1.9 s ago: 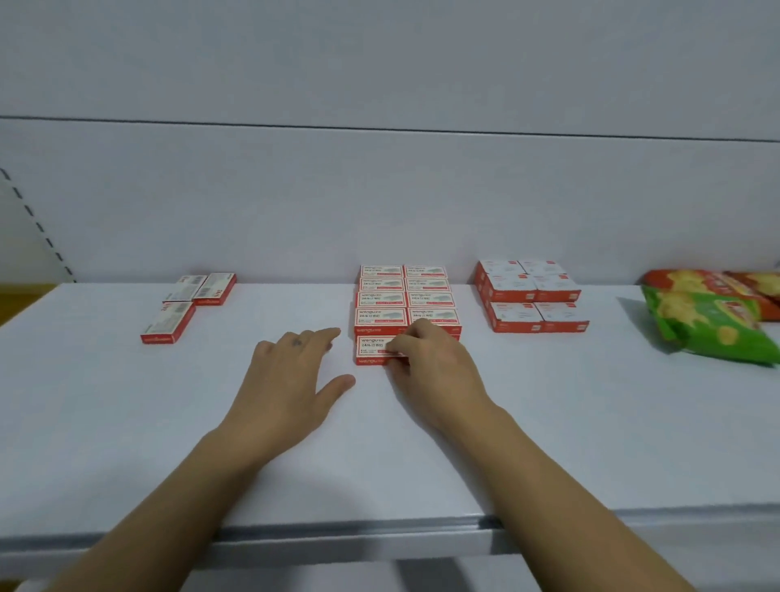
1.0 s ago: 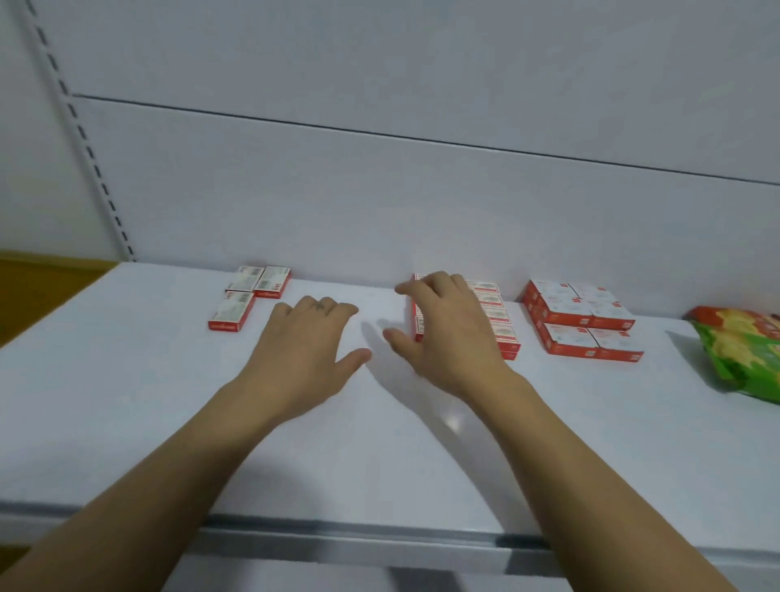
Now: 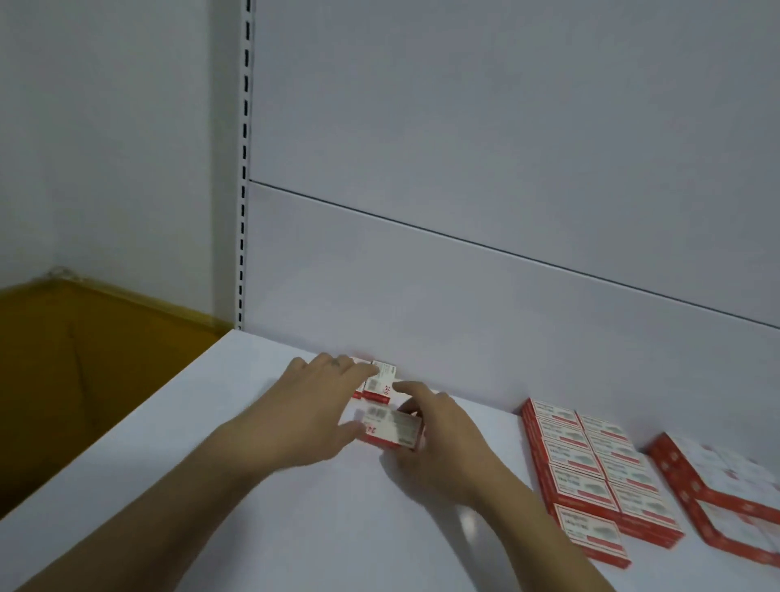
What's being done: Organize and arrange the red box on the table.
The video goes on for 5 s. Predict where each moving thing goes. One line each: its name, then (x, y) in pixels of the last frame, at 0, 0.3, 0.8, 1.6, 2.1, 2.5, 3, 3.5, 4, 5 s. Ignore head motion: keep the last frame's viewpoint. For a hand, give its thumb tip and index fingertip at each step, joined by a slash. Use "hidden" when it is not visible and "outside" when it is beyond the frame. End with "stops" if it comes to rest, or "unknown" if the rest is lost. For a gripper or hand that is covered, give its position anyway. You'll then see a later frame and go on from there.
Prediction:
small red and white staple box: (391, 427) (426, 419) (419, 395) (424, 398) (432, 400) (448, 379) (592, 467) (679, 542) (657, 554) hidden
left hand: (377, 414)/(387, 350) (423, 430)/(433, 380) (412, 401)/(413, 375) (412, 404)/(419, 369) (425, 434)/(437, 379) (434, 403)/(433, 365) (587, 497)/(600, 431) (642, 570)/(612, 496) (617, 559)/(586, 518) (520, 493)/(484, 428)
right hand: (389, 443)/(387, 384) (430, 440)/(437, 378) (434, 416)/(437, 383) (454, 398)/(449, 382) (432, 403)/(427, 387) (470, 381)/(470, 358) (613, 497)/(611, 445) (707, 574)/(697, 547) (687, 568)/(661, 547) (556, 500)/(550, 413)

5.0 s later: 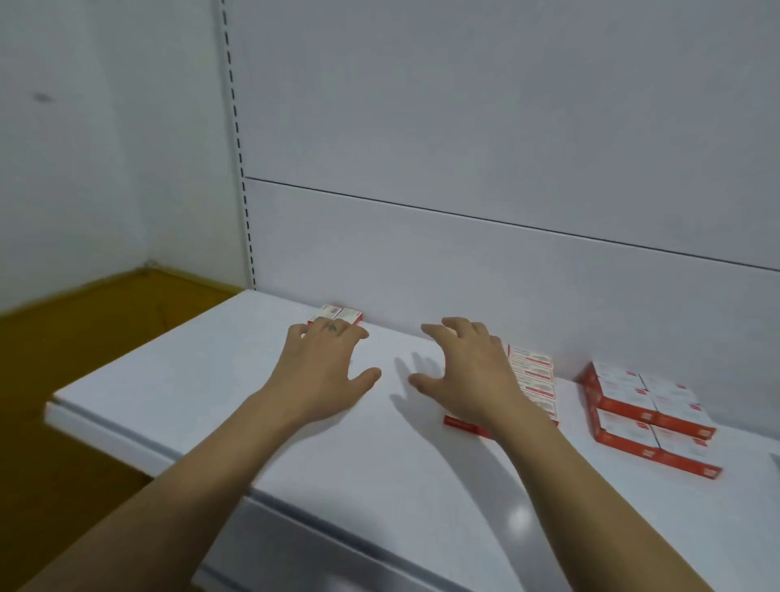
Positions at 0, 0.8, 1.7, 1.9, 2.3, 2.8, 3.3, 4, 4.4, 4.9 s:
small red and white staple box: (350, 316) (343, 320) (361, 335) (382, 336) (385, 343) (378, 329) (378, 325) (376, 327) (387, 324) (468, 379)
left hand: (381, 362)/(370, 326) (315, 315)/(313, 294) (323, 322)/(331, 291) (348, 332)/(359, 285) (361, 354)/(374, 316) (357, 329)/(368, 310) (349, 312)/(362, 313) (358, 334)/(367, 303) (369, 330)/(378, 301) (436, 373)/(445, 326)
right hand: (410, 370)/(423, 317) (320, 330)/(339, 303) (347, 334)/(367, 309) (374, 343)/(382, 302) (381, 352)/(387, 310) (382, 338)/(383, 312) (392, 321)/(385, 319) (395, 324)/(392, 309) (386, 333)/(389, 304) (475, 394)/(470, 372)

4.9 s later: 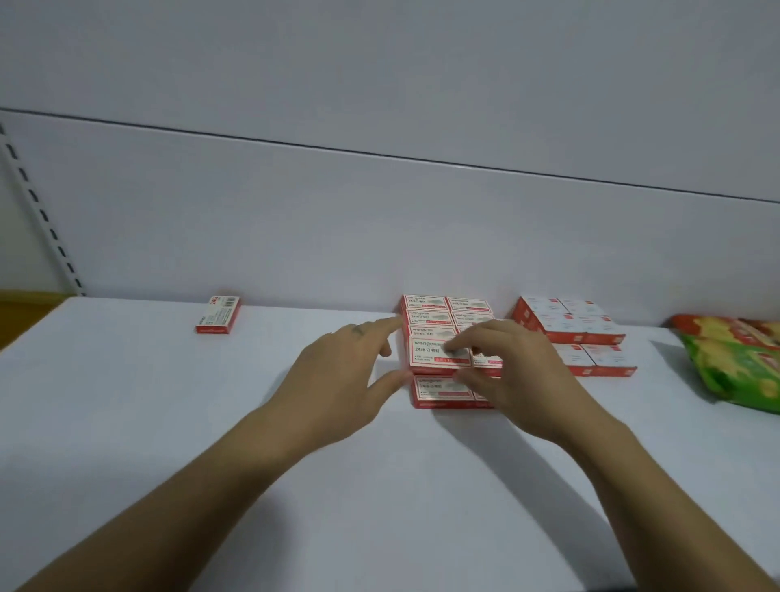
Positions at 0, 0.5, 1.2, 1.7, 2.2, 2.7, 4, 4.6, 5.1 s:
small red and white staple box: (439, 354) (444, 383) stops
small red and white staple box: (218, 314) (218, 314) (218, 314) (218, 314) (218, 314) (214, 311) (273, 321) (252, 317) (249, 320)
left hand: (418, 364)/(412, 303) (413, 399)/(403, 359) (413, 404)/(392, 369) (339, 377)/(324, 337) (148, 369)/(132, 327) (112, 356)/(114, 326) (245, 352)/(246, 301) (203, 299)/(225, 308) (237, 329)/(243, 311)
right hand: (455, 371)/(444, 348) (462, 397)/(450, 377) (464, 394)/(452, 375) (377, 373)/(375, 309) (198, 346)/(223, 307) (188, 315)/(217, 302) (281, 333)/(273, 295) (273, 304)/(265, 285) (247, 338)/(267, 312)

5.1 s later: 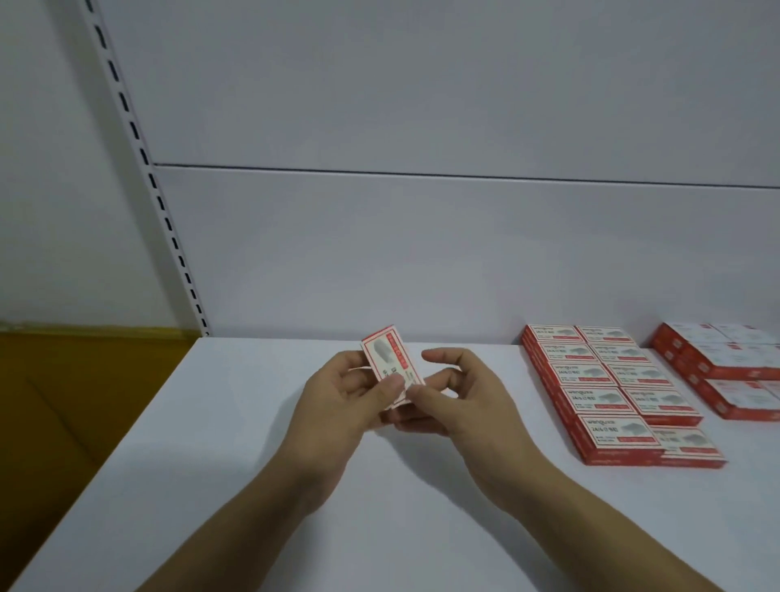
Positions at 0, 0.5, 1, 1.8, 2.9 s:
small red and white staple box: (392, 364) (402, 382) (399, 359) (566, 373) (668, 429)
left hand: (397, 380)/(394, 357) (411, 390)/(403, 341) (391, 387)/(387, 336) (572, 410)/(580, 362) (662, 440)/(637, 408)
right hand: (408, 389)/(420, 358) (423, 381)/(413, 367) (419, 373)/(418, 333) (588, 399)/(571, 341) (716, 437)/(677, 419)

